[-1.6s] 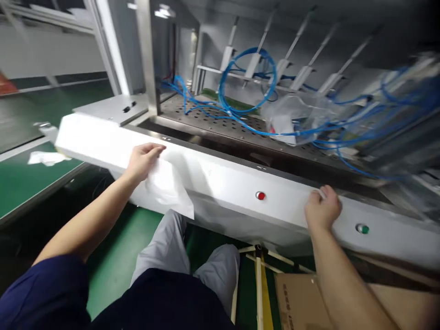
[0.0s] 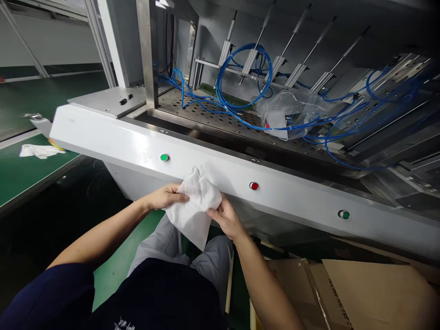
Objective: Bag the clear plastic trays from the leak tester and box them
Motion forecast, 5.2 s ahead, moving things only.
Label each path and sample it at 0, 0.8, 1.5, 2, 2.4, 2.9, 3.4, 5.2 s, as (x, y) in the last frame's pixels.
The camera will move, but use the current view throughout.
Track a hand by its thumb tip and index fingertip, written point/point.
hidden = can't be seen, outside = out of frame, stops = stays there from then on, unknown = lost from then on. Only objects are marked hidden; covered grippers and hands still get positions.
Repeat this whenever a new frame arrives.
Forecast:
white translucent bag: (195, 207) (200, 215) (203, 243) (200, 224) (201, 215) (204, 226) (215, 241) hidden
left hand: (191, 199)/(191, 201) (188, 198)/(180, 203) (199, 225)/(200, 225) (188, 218)/(184, 214) (190, 217)/(188, 213) (197, 227)/(196, 224) (210, 222)/(211, 222) unknown
right hand: (208, 209)/(209, 189) (226, 211)/(220, 216) (209, 231)/(211, 232) (213, 237)/(221, 246) (211, 232)/(209, 228) (223, 223)/(218, 230) (225, 224)/(219, 232) (301, 182)/(299, 175)

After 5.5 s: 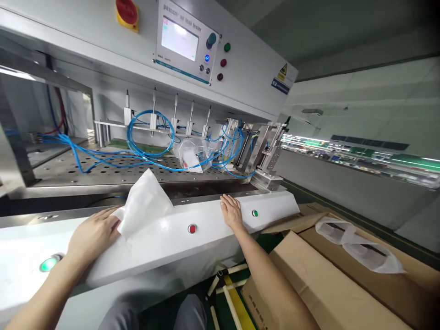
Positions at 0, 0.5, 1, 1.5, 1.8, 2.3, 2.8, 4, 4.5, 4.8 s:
left hand: (112, 225)/(120, 217) (124, 218)/(127, 212) (122, 221)/(124, 216) (116, 223)/(119, 214) stops

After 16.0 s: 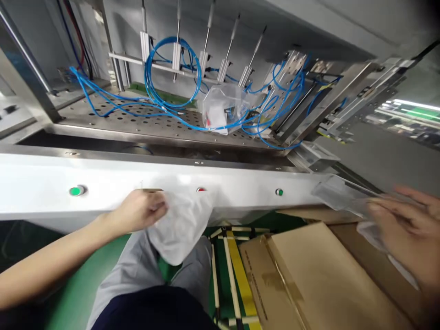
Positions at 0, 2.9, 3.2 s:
white translucent bag: (181, 223) (169, 256) (166, 262)
left hand: (163, 203)/(165, 206) (155, 231)/(164, 238) (163, 247)/(169, 250)
right hand: (367, 203)/(371, 196) (182, 273)/(188, 255) (183, 273)/(179, 263)

